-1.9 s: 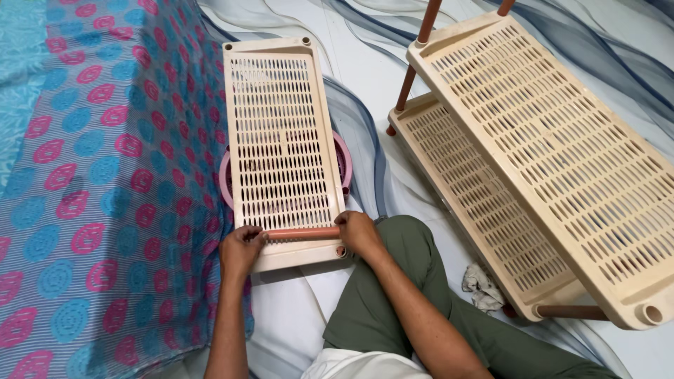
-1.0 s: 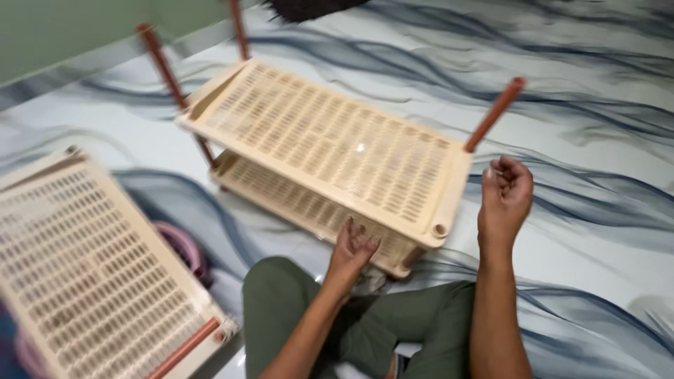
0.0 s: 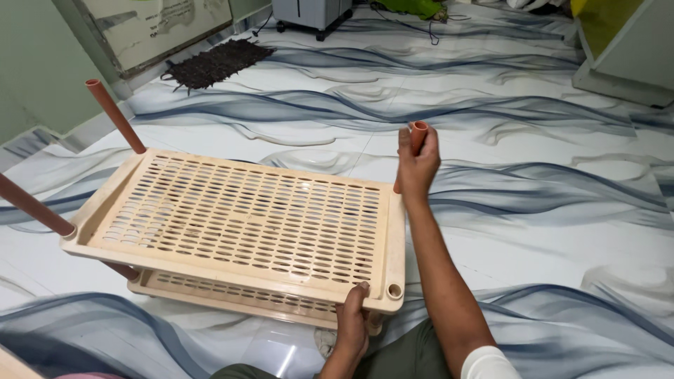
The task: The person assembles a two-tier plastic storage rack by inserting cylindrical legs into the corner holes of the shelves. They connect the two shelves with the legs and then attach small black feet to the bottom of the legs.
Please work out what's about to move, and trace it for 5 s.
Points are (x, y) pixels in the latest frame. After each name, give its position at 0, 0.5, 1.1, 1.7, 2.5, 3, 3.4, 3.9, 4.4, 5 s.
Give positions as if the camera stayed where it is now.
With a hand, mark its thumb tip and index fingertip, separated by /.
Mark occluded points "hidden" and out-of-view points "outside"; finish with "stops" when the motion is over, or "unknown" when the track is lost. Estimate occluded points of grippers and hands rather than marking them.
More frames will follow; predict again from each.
beige two-tier plastic rack: (247, 232) (270, 218) (323, 200) (322, 205) (317, 212) stops
orange-brown plastic tube leg: (411, 155) (421, 183) (398, 240) (409, 260) (404, 267) (399, 265) (392, 254) (391, 257) (388, 252) (371, 342)
left hand: (363, 287)/(367, 278) (320, 288)/(329, 283) (301, 314)/(274, 303) (367, 302)/(379, 305) (367, 302)/(382, 304) (362, 305)/(377, 310) (374, 309)/(371, 282) (383, 277)/(393, 257) (383, 280)/(390, 264) (372, 270)/(387, 260)
right hand: (401, 129)/(410, 129) (408, 154)/(405, 166) (386, 222)/(387, 233) (388, 250)/(391, 253) (406, 261)/(386, 260) (415, 263)/(385, 261) (391, 259)/(391, 233) (393, 267)/(389, 223) (390, 258)/(387, 230) (388, 252)/(392, 233)

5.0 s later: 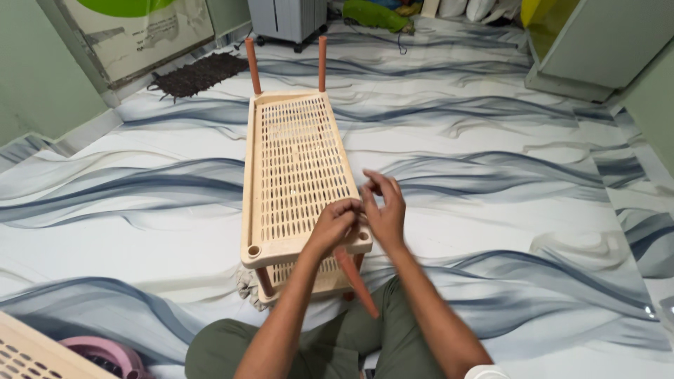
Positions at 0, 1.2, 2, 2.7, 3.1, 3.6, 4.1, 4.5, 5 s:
beige two-tier plastic rack: (299, 189) (299, 189) (299, 189) (299, 189) (299, 189) (302, 184) (308, 177) (301, 184) (322, 191)
orange-brown plastic tube leg: (356, 281) (295, 327) outside outside outside outside outside outside hidden
left hand: (353, 214)/(365, 206) (248, 326)/(258, 311) outside outside (145, 360)/(143, 346) (335, 272)/(320, 239) (273, 245)/(257, 231) (291, 279)/(273, 251) (196, 250)/(180, 227)
right hand: (363, 192)/(366, 178) (281, 332)/(276, 312) outside outside (211, 287)/(206, 274) (360, 223)/(356, 215) (337, 232)/(331, 227) (348, 182)/(343, 189) (355, 219)/(352, 217)

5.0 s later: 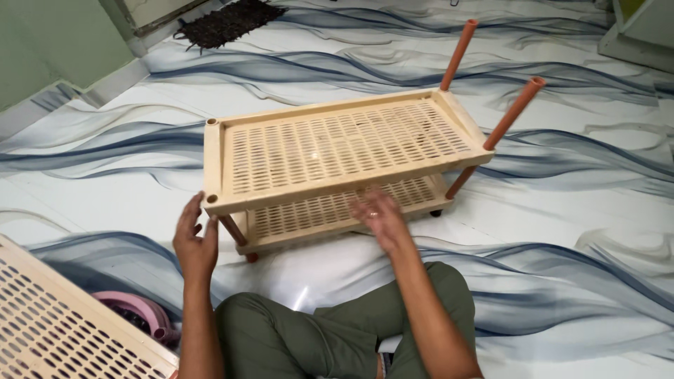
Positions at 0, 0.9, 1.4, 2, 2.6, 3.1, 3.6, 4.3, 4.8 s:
beige two-tier plastic rack: (342, 163) (286, 164) (274, 173) (262, 169) (264, 164) (260, 164) (263, 156) (254, 159) (254, 156)
orange-brown plastic tube leg: (513, 114) (513, 114) (513, 114) (426, 198) (437, 164) (425, 171) (428, 170) (425, 169) (422, 167)
left hand: (215, 219)/(200, 195) (231, 194)/(234, 194) (338, 240)/(305, 216) (388, 236)/(380, 200) (402, 232)/(382, 201) (398, 231)/(381, 203) (393, 223)/(387, 193) (381, 179)/(395, 172) (388, 187)/(400, 186)
right hand: (376, 195)/(372, 193) (378, 197)/(373, 207) (424, 224)/(433, 213) (394, 171)/(393, 183) (412, 171)/(401, 180) (383, 162)/(385, 171) (391, 173)/(404, 156) (384, 135)/(387, 134) (391, 147)/(380, 142)

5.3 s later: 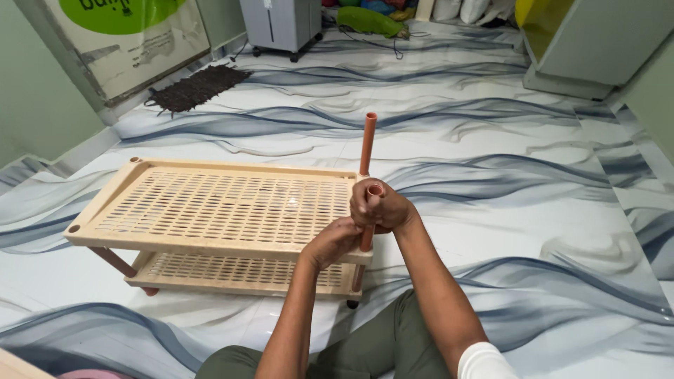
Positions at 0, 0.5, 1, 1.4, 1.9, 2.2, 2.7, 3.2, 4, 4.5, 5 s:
beige two-tier plastic rack: (229, 219) (231, 219) (230, 219) (226, 219) (227, 221) (230, 219) (217, 221) (221, 221) (216, 220) (215, 221) (216, 227)
orange-brown plastic tube leg: (370, 219) (373, 225) (369, 220) (370, 219) (371, 218) (370, 216) (366, 212) (368, 213) (364, 207) (367, 209) (370, 211)
left hand: (360, 227)/(374, 227) (352, 220)/(371, 223) (352, 217)/(372, 221) (351, 211)/(369, 215) (350, 214)/(368, 215) (349, 212)/(366, 212) (359, 221)/(373, 219) (365, 226)/(371, 226) (362, 229)/(370, 218) (360, 221)/(369, 219) (362, 228)/(370, 223)
right hand: (367, 203)/(364, 211) (378, 200)/(375, 208) (365, 180)/(364, 198) (369, 183)/(364, 187) (373, 180)/(363, 194) (353, 183)/(365, 198) (360, 195)/(369, 191) (354, 178)/(361, 191) (352, 172)/(357, 186) (358, 186)/(356, 178) (387, 184)/(369, 201)

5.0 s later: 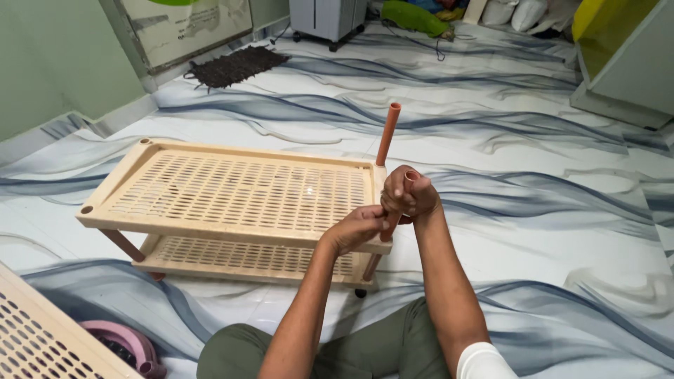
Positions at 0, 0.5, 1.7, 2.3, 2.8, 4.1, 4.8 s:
beige two-tier plastic rack: (242, 203) (243, 210) (243, 210) (243, 210) (243, 210) (288, 200) (309, 202)
orange-brown plastic tube leg: (398, 206) (392, 203) (301, 204) outside outside outside outside
left hand: (388, 222)/(396, 218) (389, 224)/(394, 207) (287, 237)/(287, 222) outside outside (283, 224)/(241, 206) (291, 220)/(267, 192)
right hand: (423, 181)/(402, 195) (388, 185)/(395, 172) (307, 194)/(321, 160) outside outside (396, 242)/(390, 237) (412, 261)/(411, 253)

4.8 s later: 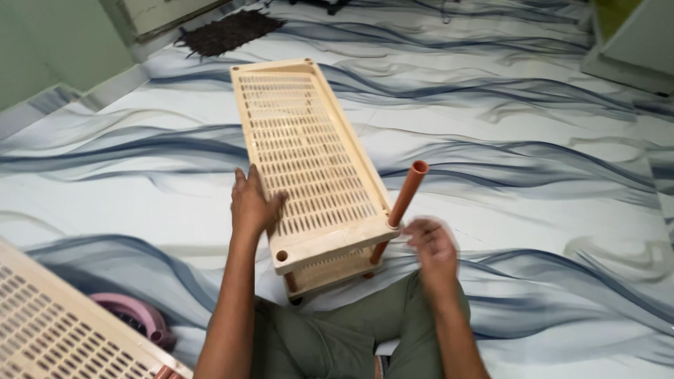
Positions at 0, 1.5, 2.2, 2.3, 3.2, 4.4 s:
orange-brown plastic tube leg: (408, 194) (384, 192) (382, 191) (383, 193) (378, 182) outside
left hand: (290, 192)/(265, 163) (384, 230)/(370, 223) (379, 217)/(384, 200) (381, 217)/(382, 200) (377, 210)/(381, 194) outside
right hand: (411, 232)/(410, 225) (401, 167)/(375, 181) (389, 182)/(384, 158) (380, 181)/(387, 161) (379, 168)/(385, 141) (124, 365)/(110, 364)

